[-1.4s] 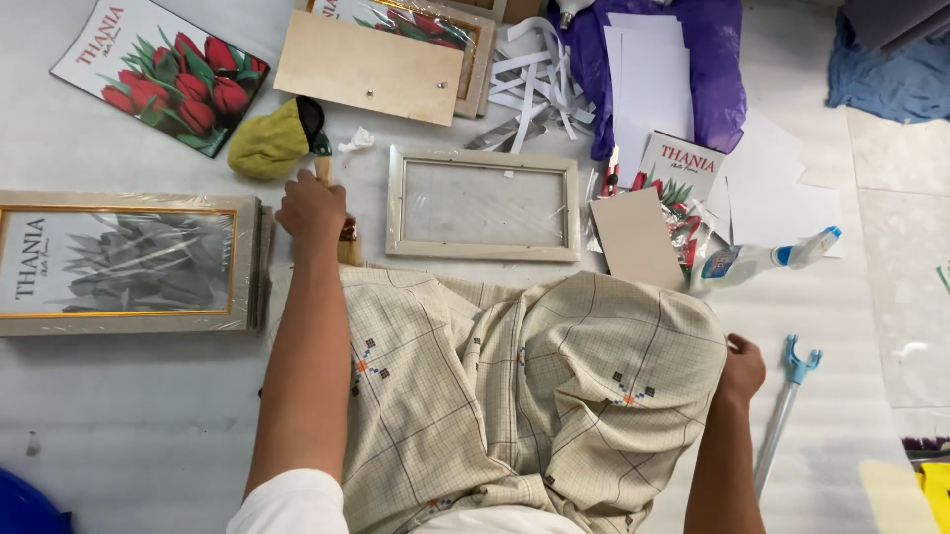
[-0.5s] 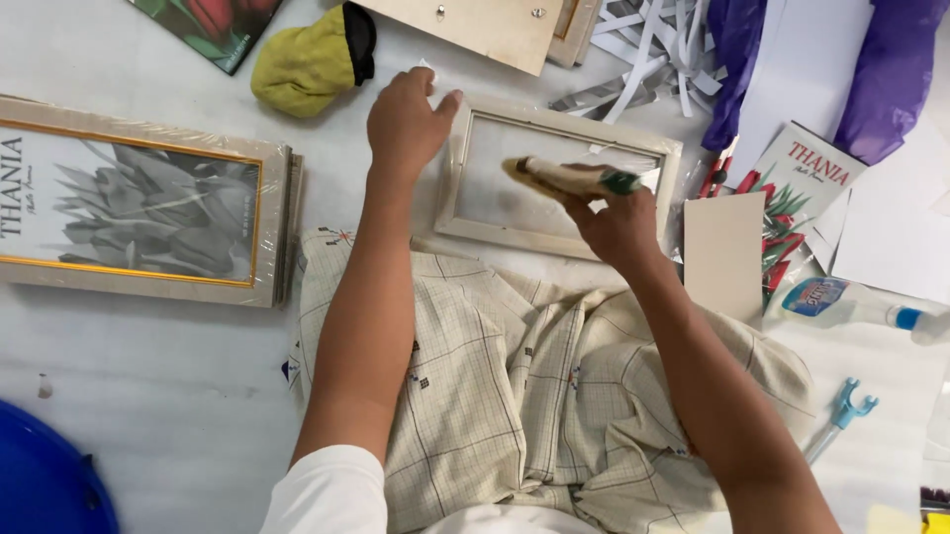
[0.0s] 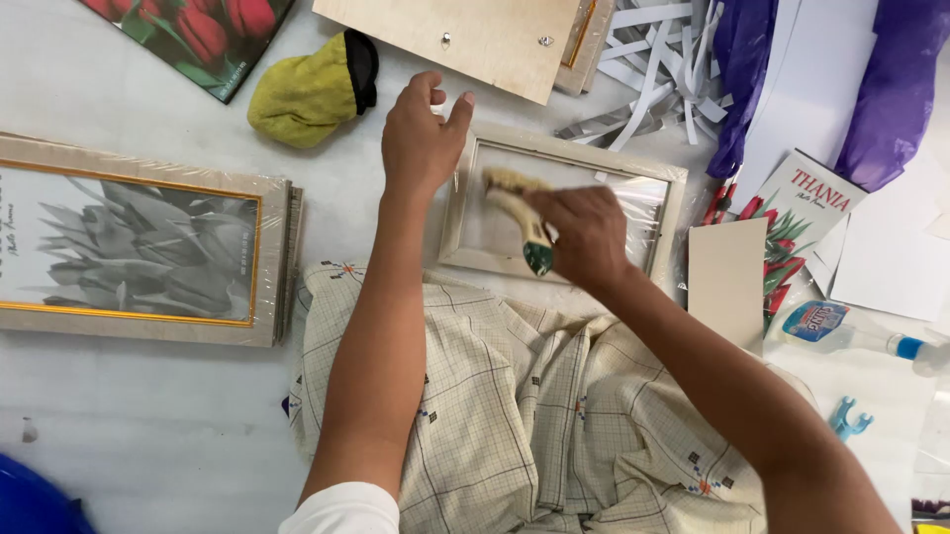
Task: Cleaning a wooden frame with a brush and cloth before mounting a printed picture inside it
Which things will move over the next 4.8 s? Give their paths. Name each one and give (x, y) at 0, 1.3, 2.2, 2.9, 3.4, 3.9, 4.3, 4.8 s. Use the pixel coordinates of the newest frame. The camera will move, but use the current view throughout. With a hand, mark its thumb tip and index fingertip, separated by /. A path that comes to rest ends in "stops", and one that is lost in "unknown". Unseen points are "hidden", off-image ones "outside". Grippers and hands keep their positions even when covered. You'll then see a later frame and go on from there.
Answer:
wooden paintbrush with green tip: (522, 212) (554, 222) (603, 257) (734, 217) (714, 207) (669, 235) (682, 195) (713, 179)
left hand: (466, 101)/(437, 82) (470, 136)/(428, 121) (483, 143)/(440, 140) (471, 149)/(429, 145) stops
right hand: (527, 210)/(529, 194) (568, 225)/(550, 209) (628, 269)/(616, 226) (728, 216)/(722, 201) (688, 207)/(701, 184) (672, 222)/(669, 226) (681, 190)/(683, 183) (709, 181)/(727, 159)

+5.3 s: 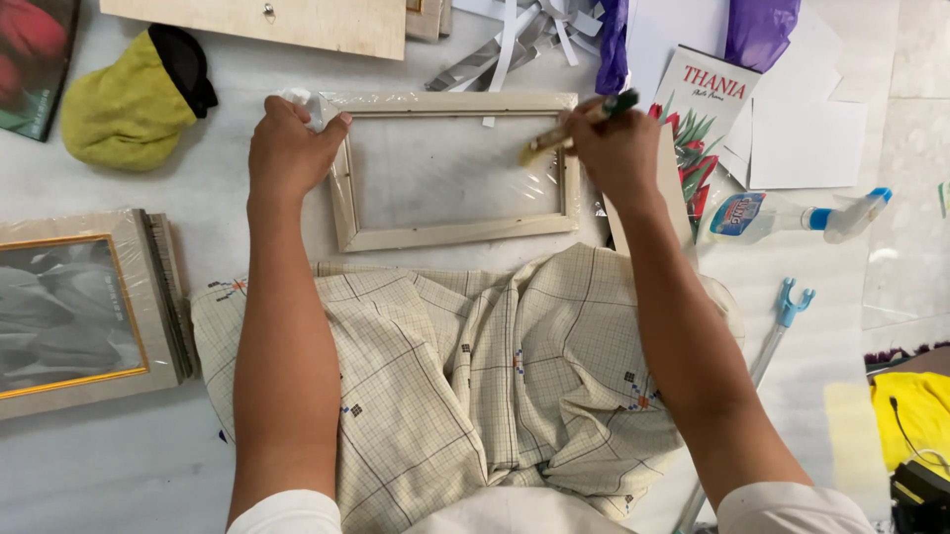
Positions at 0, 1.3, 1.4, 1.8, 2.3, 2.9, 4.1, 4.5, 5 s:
wooden paintbrush with green tip: (572, 131) (484, 201) (485, 153) (406, 124) (380, 180) (549, 140) (540, 195) (279, 185) (253, 222)
left hand: (339, 123)/(301, 126) (324, 105)/(272, 109) (323, 103)/(267, 106) (325, 138)/(311, 137) (307, 135)/(297, 80) (313, 128)/(303, 77) (535, 256)/(513, 134) (327, 201)/(267, 156) (302, 177)/(219, 147)
right hand: (567, 120)/(569, 118) (487, 177)/(493, 180) (487, 156)/(488, 152) (395, 116)/(403, 115) (377, 144)/(401, 150) (543, 138)/(547, 141) (526, 190)/(521, 174) (515, 228)/(508, 198) (535, 218)/(532, 193)

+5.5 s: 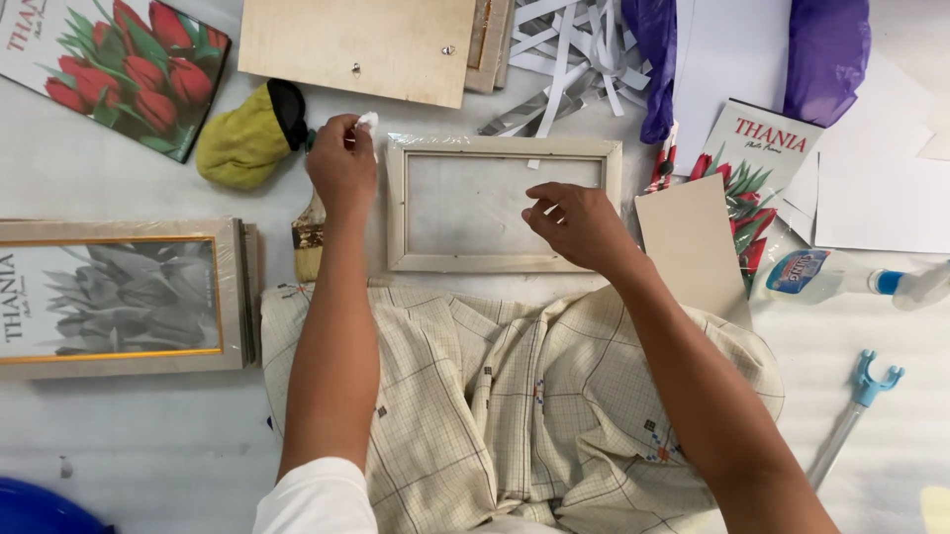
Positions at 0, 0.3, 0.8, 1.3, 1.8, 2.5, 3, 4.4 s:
small white tissue: (367, 123) (494, 171) (518, 202) (523, 193) (510, 233) hidden hidden hidden
left hand: (370, 132)/(366, 128) (490, 175)/(483, 172) (510, 198)/(511, 197) (514, 207)/(512, 198) (399, 176)/(378, 153) (399, 197)/(400, 151) (393, 185)/(400, 151) (443, 205)/(452, 168)
right hand: (533, 218)/(531, 199) (521, 185)/(521, 174) (522, 206)/(525, 203) (527, 195)/(532, 188) (501, 232)/(504, 226) (426, 190)/(418, 185) (429, 204)/(429, 202) (469, 229)/(469, 228)

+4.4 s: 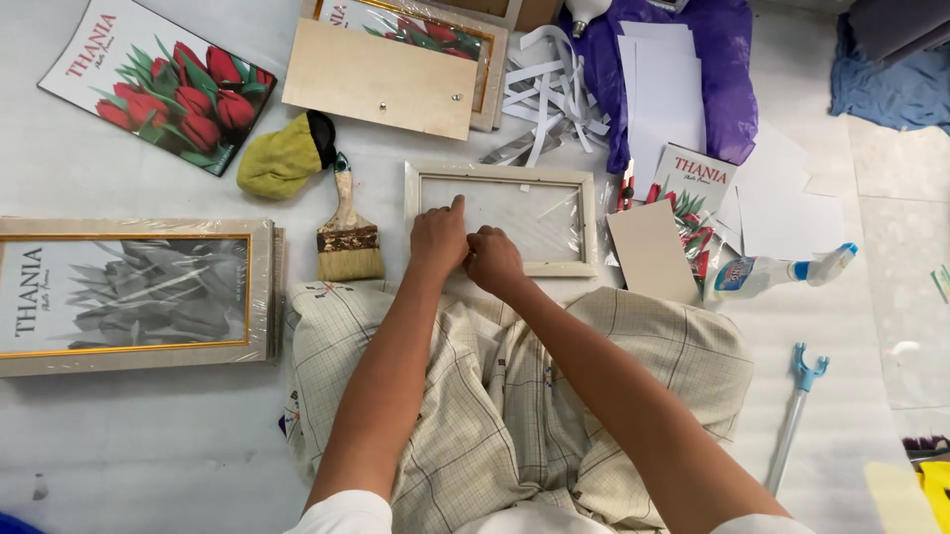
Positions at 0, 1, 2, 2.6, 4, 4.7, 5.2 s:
left hand: (452, 229)/(457, 199) (464, 242)/(454, 206) (459, 240)/(457, 226) (471, 233)/(467, 241) (460, 241)/(457, 227) (462, 207)/(435, 208) (407, 225)/(372, 201)
right hand: (471, 253)/(470, 252) (485, 264)/(490, 267) (507, 257)/(506, 260) (521, 211)/(519, 213) (558, 232)/(559, 237) (559, 245)/(557, 251) (426, 249)/(428, 254)

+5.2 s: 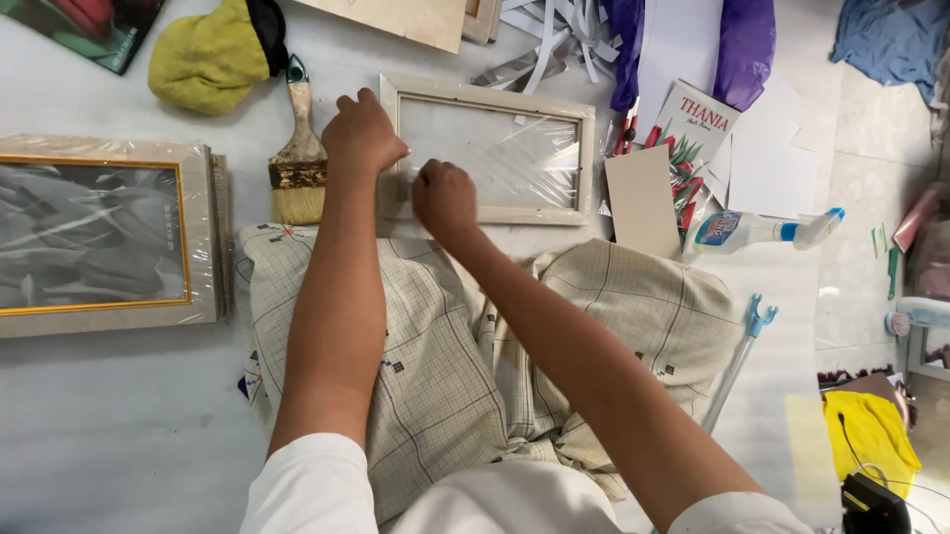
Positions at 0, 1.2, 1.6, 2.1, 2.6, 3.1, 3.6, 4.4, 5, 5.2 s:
left hand: (407, 148)/(364, 111) (384, 146)/(367, 107) (377, 145)/(355, 105) (364, 138)/(352, 101) (378, 147)/(352, 105) (378, 142)/(359, 103) (380, 144)/(367, 107) (389, 147)/(372, 101) (358, 127)/(341, 96) (309, 97)/(267, 81)
right hand: (430, 181)/(430, 187) (413, 175)/(420, 174) (553, 155)/(555, 161) (394, 129)/(401, 133) (544, 144)/(547, 150) (421, 133)/(420, 139) (495, 183)/(497, 185) (526, 160)/(527, 164) (405, 172)/(412, 173) (360, 141)/(363, 125)

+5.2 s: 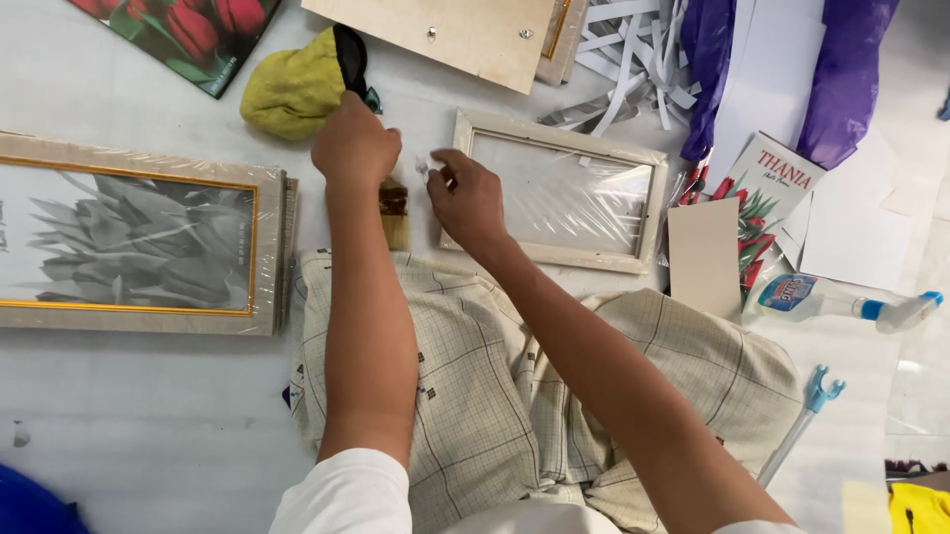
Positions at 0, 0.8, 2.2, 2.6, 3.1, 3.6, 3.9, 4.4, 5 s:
yellow and black cloth: (300, 83) (300, 83) (312, 42) (541, 221) (598, 306) (627, 295) (633, 295) (662, 368) (660, 415)
left hand: (392, 131)/(356, 116) (379, 142)/(348, 123) (301, 72)/(288, 51) (505, 199)/(518, 195) (606, 289)/(569, 246) (578, 296)/(590, 254) (585, 310)/(615, 282) (611, 349)/(630, 332) (619, 404)/(650, 394)
right hand: (436, 178)/(439, 163) (606, 271)/(604, 258) (599, 269)/(595, 258) (606, 265)/(594, 253) (624, 318)/(618, 307) (690, 301)/(678, 292) (677, 302)/(671, 260) (753, 355)/(720, 327) (715, 377)/(717, 356)

